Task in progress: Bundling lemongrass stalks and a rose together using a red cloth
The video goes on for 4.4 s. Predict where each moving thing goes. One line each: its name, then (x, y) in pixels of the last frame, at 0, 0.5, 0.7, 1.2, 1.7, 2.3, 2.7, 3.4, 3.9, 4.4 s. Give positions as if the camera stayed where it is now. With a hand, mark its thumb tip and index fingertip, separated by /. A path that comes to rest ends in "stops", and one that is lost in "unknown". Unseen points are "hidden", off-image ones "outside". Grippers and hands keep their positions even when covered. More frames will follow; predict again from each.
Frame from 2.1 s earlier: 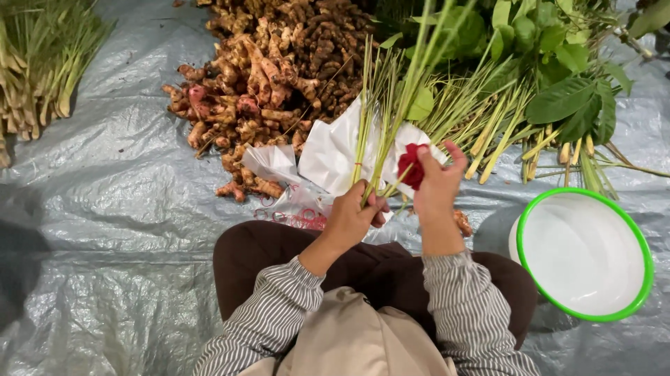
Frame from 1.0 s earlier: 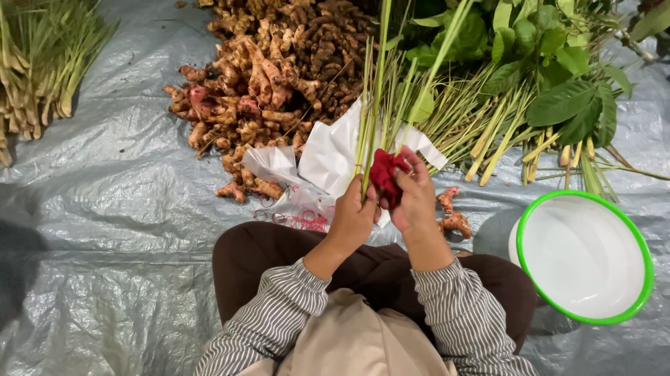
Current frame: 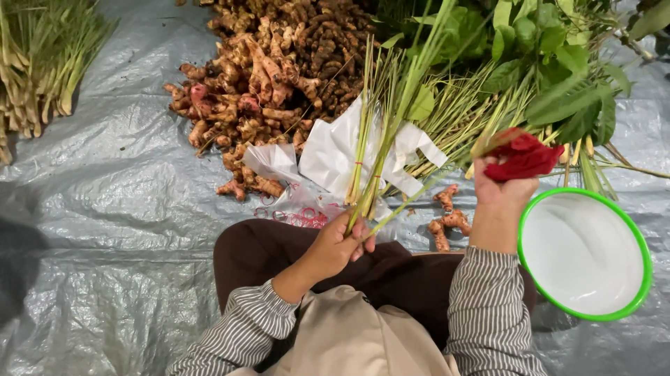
red cloth: (520, 157) (379, 175) (386, 180) (456, 161) (470, 157) (394, 174) (357, 193) (362, 188) stops
lemongrass stalk: (393, 136) (382, 123) (382, 120) (408, 161) (430, 165) (367, 99) (326, 87) (338, 89) (318, 90) (349, 95)
left hand: (369, 231)/(360, 233) (375, 177)/(374, 184) (373, 189)/(375, 198) (379, 250)/(371, 258) (390, 246)/(390, 236) (382, 156)/(375, 153) (346, 124)/(350, 125) (356, 127)/(362, 131) (333, 115)/(348, 117) (361, 128)/(370, 133)
right hand: (542, 151)/(521, 149) (380, 171)/(388, 157) (385, 172)/(394, 161) (467, 146)/(472, 147) (479, 140)/(488, 139) (400, 175)/(395, 157) (352, 196)/(355, 170) (357, 189)/(361, 167) (360, 184)/(367, 171) (361, 191)/(366, 173)

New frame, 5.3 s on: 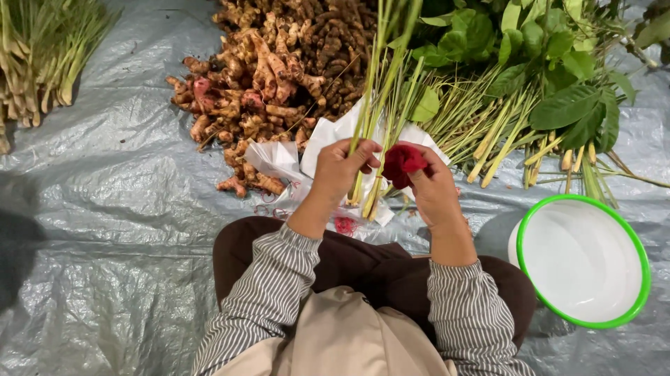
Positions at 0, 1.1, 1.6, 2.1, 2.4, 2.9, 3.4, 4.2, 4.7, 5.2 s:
red cloth: (402, 165) (476, 162) (480, 157) (360, 189) (379, 190) (373, 188) (417, 177) (499, 169) (513, 172) (521, 173)
lemongrass stalk: (372, 99) (389, 166) (353, 133) (338, 105) (327, 102) (321, 95) (321, 92) (374, 129) stops
left hand: (372, 140)/(375, 147) (320, 228)/(315, 246) (308, 182)/(325, 218) (357, 155)/(360, 156) (357, 139)/(361, 143) (352, 136)/(356, 131) (348, 138)/(351, 136) (372, 181)/(361, 170) (413, 175)/(411, 177) (436, 175)/(420, 182)
right hand: (407, 157)/(406, 143) (485, 156)/(499, 159) (512, 147)/(501, 142) (356, 186)/(360, 172) (387, 174)/(387, 172) (369, 179)/(376, 172) (435, 163)/(427, 164) (532, 159)/(518, 153) (546, 163)/(533, 158) (557, 166)/(544, 164)

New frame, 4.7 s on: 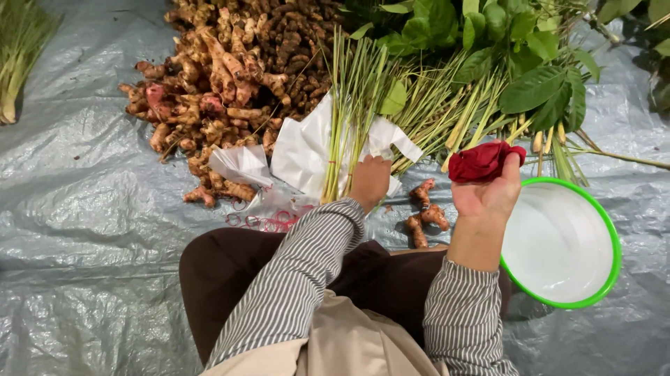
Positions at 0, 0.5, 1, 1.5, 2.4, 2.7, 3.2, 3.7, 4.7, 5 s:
red cloth: (484, 163) (492, 163) (488, 160) (431, 156) (404, 162) (432, 159) (427, 158) (395, 172) (379, 171) (406, 169)
lemongrass stalk: (434, 136) (434, 136) (453, 128) (447, 150) (437, 110) (457, 133) (452, 123) (430, 108) (412, 103) (444, 119)
left hand: (388, 169)/(387, 171) (410, 168)/(395, 177) (420, 169)/(421, 179) (395, 236)/(392, 238) (390, 178)/(394, 192) (379, 217)/(385, 234) (380, 208)/(389, 224) (392, 191)/(391, 203) (384, 194)/(371, 193) (394, 218)/(381, 210)
right hand: (515, 151)/(502, 147) (527, 154)/(514, 152) (521, 152)/(507, 149) (456, 141)/(446, 135) (393, 162)/(409, 145) (428, 158)/(448, 148) (453, 135)/(432, 135) (388, 163)/(395, 157) (373, 175)/(380, 162) (417, 152)/(416, 154)

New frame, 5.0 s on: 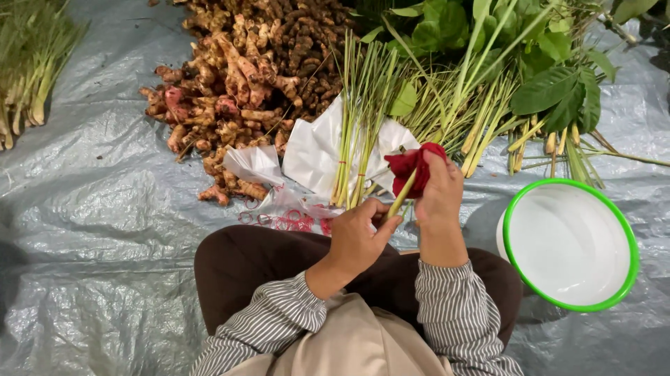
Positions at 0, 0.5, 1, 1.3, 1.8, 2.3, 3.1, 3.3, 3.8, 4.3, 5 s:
red cloth: (412, 170) (393, 184) (415, 167) (414, 169) (405, 171) (447, 163) (399, 165) (389, 175) (452, 159) (395, 175) (415, 171)
lemongrass stalk: (450, 120) (400, 140) (365, 157) (391, 181) (388, 177) (392, 191) (372, 180) (374, 180) (384, 198) (378, 180) (388, 202)
left hand: (400, 218)/(387, 210) (371, 168)/(380, 161) (363, 171)/(375, 173) (385, 197)/(392, 200) (387, 188)/(392, 190) (377, 215)/(381, 220) (370, 199)/(373, 191) (370, 200)/(374, 194) (369, 226)/(373, 216) (371, 198)/(374, 194) (373, 227)/(378, 222)
right hand: (424, 153)/(423, 155) (393, 178)/(394, 172) (408, 160)/(414, 143) (404, 162)/(431, 139) (388, 166)/(417, 135) (445, 152)/(482, 137) (401, 158)/(417, 131) (380, 170)/(409, 133) (453, 153)/(479, 140) (395, 171)/(404, 127) (413, 165)/(444, 141)

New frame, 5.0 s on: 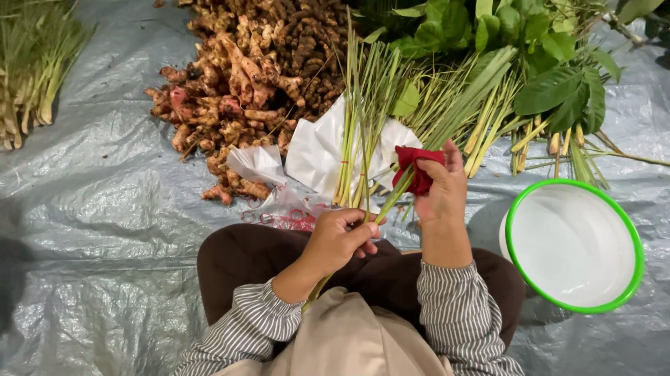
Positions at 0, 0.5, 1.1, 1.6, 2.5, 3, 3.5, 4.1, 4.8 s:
red cloth: (417, 169) (448, 160) (474, 160) (484, 149) (429, 163) (460, 157) (409, 171) (462, 163) (490, 161)
lemongrass stalk: (389, 201) (388, 222) (374, 239) (350, 203) (376, 195) (349, 169) (372, 179) (363, 209) (354, 222)
left hand: (375, 225)/(379, 221) (366, 245)/(372, 241) (344, 265)/(350, 260) (339, 224)/(346, 222) (366, 210)/(364, 207) (347, 176)/(349, 178) (368, 189)/(369, 192) (348, 226)/(347, 227) (331, 243)/(330, 242)
right hand: (415, 163)/(445, 140) (453, 151)/(477, 145) (487, 148)/(501, 149) (528, 149)/(500, 136) (430, 152)/(450, 135) (492, 156)/(485, 141) (399, 166)/(432, 136) (464, 154)/(495, 139) (505, 151)/(517, 152)

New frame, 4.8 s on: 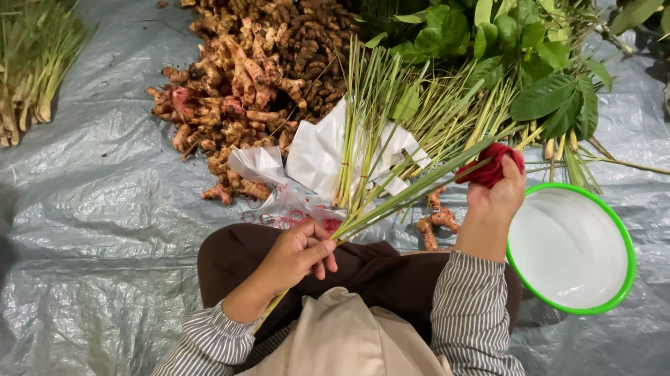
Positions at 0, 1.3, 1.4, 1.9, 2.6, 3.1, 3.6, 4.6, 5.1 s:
red cloth: (490, 165) (415, 164) (386, 180) (409, 175) (378, 184) (374, 181) (387, 179) (361, 209) (362, 207)
lemongrass stalk: (356, 223) (373, 181) (374, 176) (391, 187) (379, 164) (376, 162) (381, 175) (325, 129) (336, 133)
left hand: (335, 243)/(334, 242) (372, 190)/(366, 184) (374, 187)/(362, 175) (378, 204)/(386, 211) (367, 189)/(379, 203) (366, 189)/(378, 203) (372, 199)/(384, 208) (312, 95)/(322, 105) (324, 102)/(338, 110)
right hand: (505, 156)/(517, 156) (432, 147)/(438, 136) (387, 174)/(411, 143) (405, 162)/(443, 130) (375, 189)/(399, 137) (364, 192)/(398, 124) (386, 170)/(413, 133) (349, 210)/(353, 137) (356, 208)/(358, 142)

